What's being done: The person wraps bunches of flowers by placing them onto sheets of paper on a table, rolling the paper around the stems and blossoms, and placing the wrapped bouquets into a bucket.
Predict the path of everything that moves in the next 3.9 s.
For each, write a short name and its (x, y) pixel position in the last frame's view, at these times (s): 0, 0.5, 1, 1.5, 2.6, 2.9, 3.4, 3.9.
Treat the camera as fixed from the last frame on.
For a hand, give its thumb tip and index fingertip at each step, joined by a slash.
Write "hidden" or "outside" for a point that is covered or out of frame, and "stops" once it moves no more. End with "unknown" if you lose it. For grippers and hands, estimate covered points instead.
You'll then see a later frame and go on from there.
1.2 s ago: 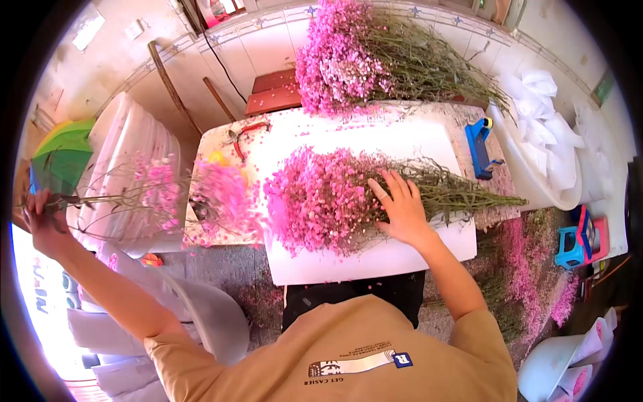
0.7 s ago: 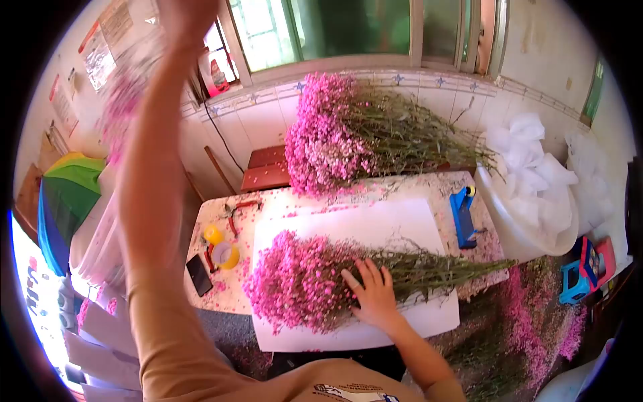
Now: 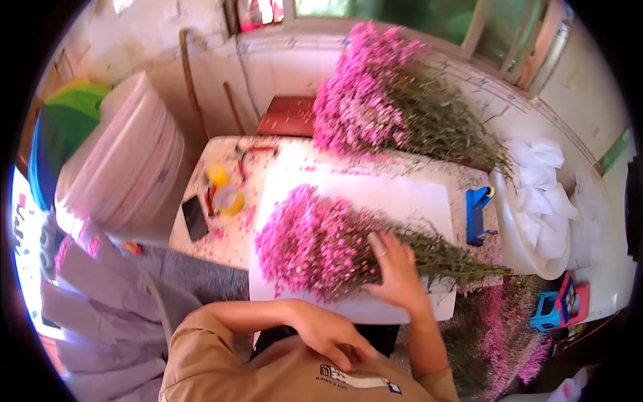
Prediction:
bunch of pink baby's breath: (347, 247) (330, 245) (316, 267) (316, 256) (314, 256) (295, 258) (315, 264) (315, 254)
left hand: (350, 364)/(378, 351) (289, 299)/(302, 289) (297, 279)/(309, 264) (291, 276)/(297, 258) (286, 309)/(290, 294) (259, 292)/(261, 288) (305, 301)/(309, 292) (284, 320)/(290, 317)
right hand: (366, 287)/(374, 234) (305, 167)/(324, 173) (301, 292)/(284, 237) (311, 257)/(299, 226) (328, 219)/(333, 204) (334, 205)/(343, 188) (342, 247)/(332, 212) (321, 212)/(337, 175)

